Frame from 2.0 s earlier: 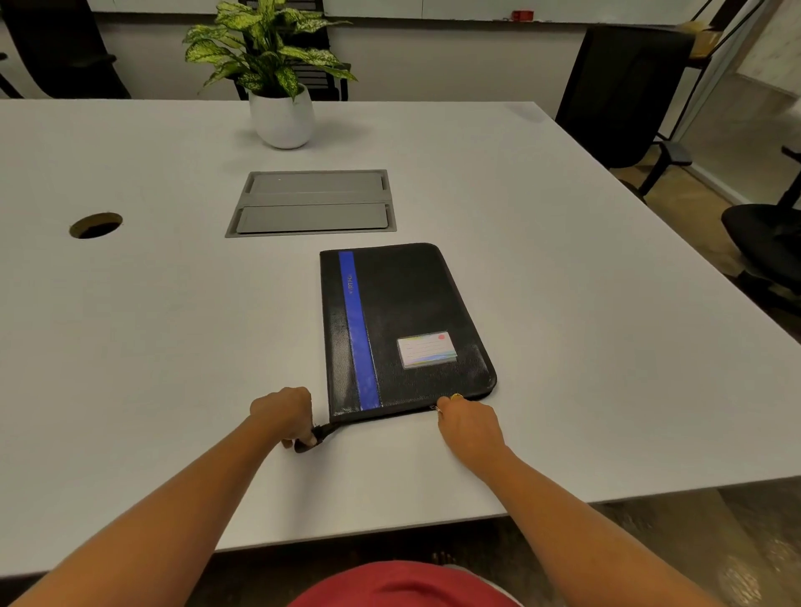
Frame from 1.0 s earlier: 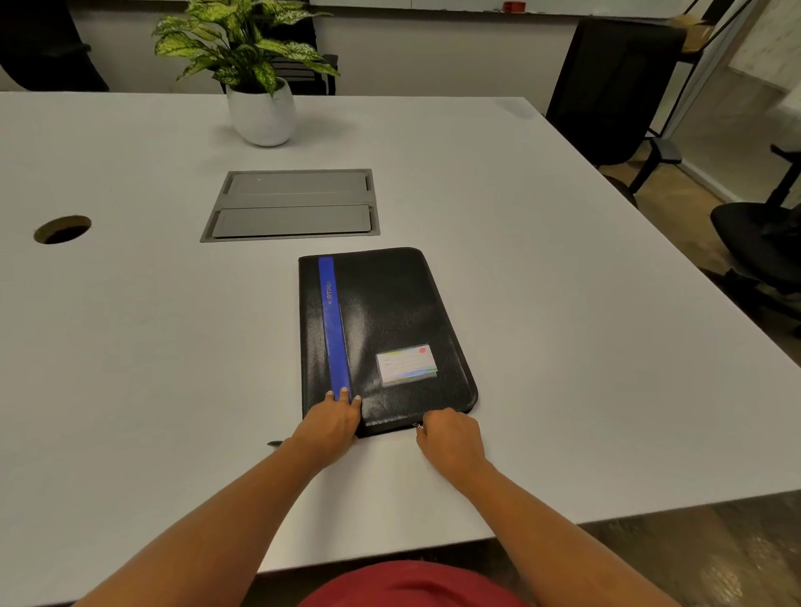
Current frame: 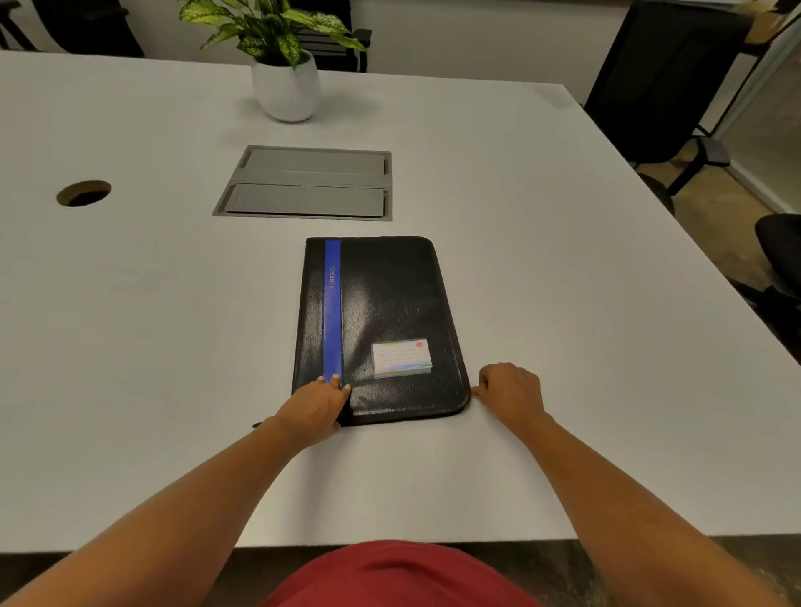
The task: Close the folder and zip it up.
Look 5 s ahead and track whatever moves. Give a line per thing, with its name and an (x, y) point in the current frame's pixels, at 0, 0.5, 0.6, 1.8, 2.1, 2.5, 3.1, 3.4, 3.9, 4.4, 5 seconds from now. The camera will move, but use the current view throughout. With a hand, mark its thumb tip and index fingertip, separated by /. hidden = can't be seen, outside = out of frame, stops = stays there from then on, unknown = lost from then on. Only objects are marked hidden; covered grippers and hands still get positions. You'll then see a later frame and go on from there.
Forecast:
left hand: (337, 419)/(348, 378) (415, 395)/(384, 348) (426, 391)/(383, 337) (425, 394)/(374, 336) (424, 394)/(374, 336) (433, 349)/(397, 312) (407, 320)/(383, 297) (406, 321)/(383, 297) (407, 320)/(383, 298) (408, 320)/(383, 297) (386, 303)/(368, 293)
right hand: (474, 381)/(488, 391) (471, 383)/(469, 381) (471, 382)/(469, 381) (473, 347)/(476, 350) (468, 335)/(473, 338) (461, 339)/(459, 339) (458, 333)/(461, 334) (456, 319)/(459, 322) (452, 295)/(457, 299) (451, 284)/(453, 293) (452, 288)/(450, 289)

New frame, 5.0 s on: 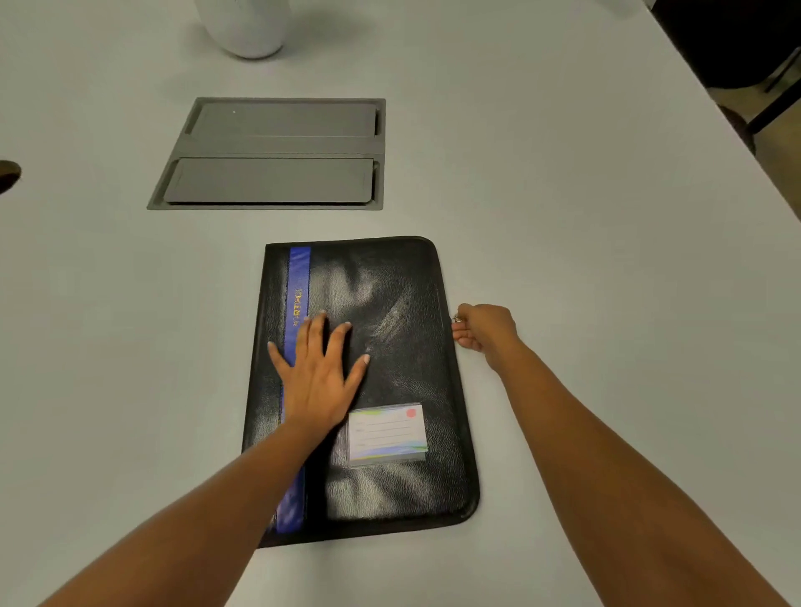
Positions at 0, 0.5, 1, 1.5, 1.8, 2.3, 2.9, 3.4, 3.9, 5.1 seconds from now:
left hand: (367, 353)/(346, 326) (344, 326)/(322, 299) (344, 328)/(323, 301) (344, 329)/(323, 304) (344, 328)/(324, 304) (329, 310)/(305, 297) (310, 295)/(280, 281) (310, 295)/(280, 278) (310, 295)/(282, 282) (312, 296)/(277, 286)
right hand: (459, 317)/(456, 322) (468, 317)/(464, 315) (473, 294)/(477, 281) (458, 253)/(462, 241) (454, 245)/(458, 233) (450, 249)/(457, 244) (454, 248)/(458, 237) (453, 240)/(455, 228) (449, 246)/(461, 231) (448, 248)/(455, 236)

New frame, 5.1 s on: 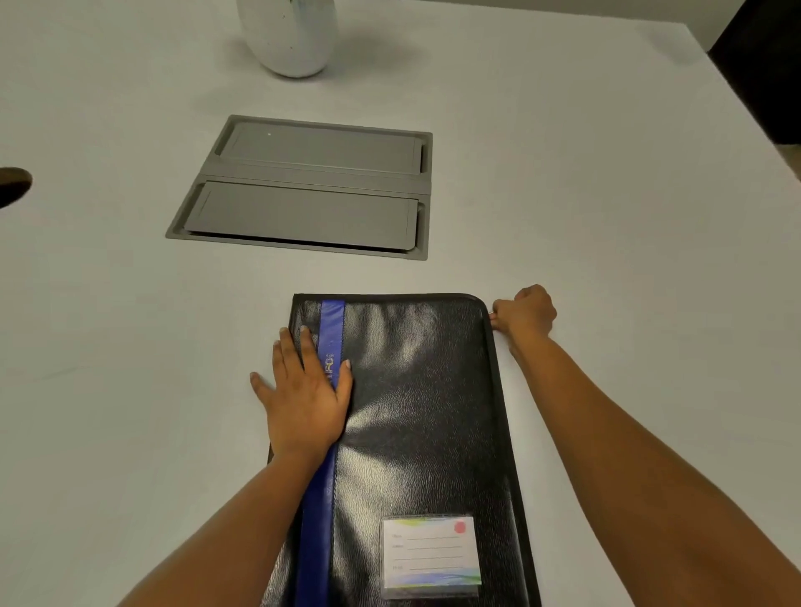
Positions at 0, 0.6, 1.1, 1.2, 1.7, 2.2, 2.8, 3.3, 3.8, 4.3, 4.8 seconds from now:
right hand: (499, 311)/(511, 300) (500, 293)/(510, 281) (497, 287)/(495, 272) (493, 288)/(491, 274) (451, 294)/(470, 298) (480, 285)/(478, 285) (464, 274)/(460, 269) (413, 273)/(400, 277) (418, 271)/(407, 274) (415, 268)/(402, 277) (382, 270)/(374, 266)

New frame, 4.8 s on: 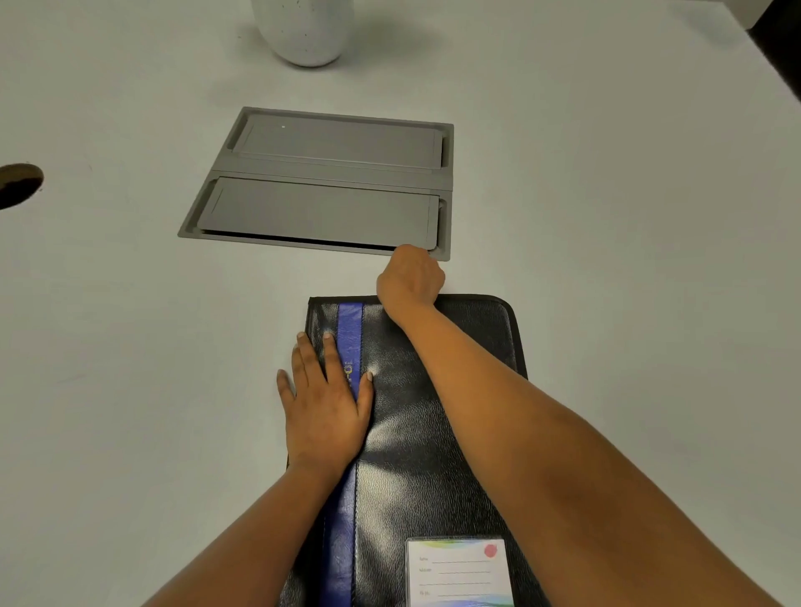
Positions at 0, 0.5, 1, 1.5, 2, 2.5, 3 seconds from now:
left hand: (366, 371)/(325, 343) (365, 370)/(323, 334) (363, 369)/(324, 336) (366, 371)/(325, 333) (364, 372)/(324, 337) (374, 514)/(336, 426) (407, 594)/(365, 515)
right hand: (403, 272)/(394, 268) (360, 273)/(358, 266) (328, 276)/(333, 270) (343, 282)/(340, 285) (404, 341)/(409, 305) (427, 475)/(447, 417) (443, 590)/(465, 513)

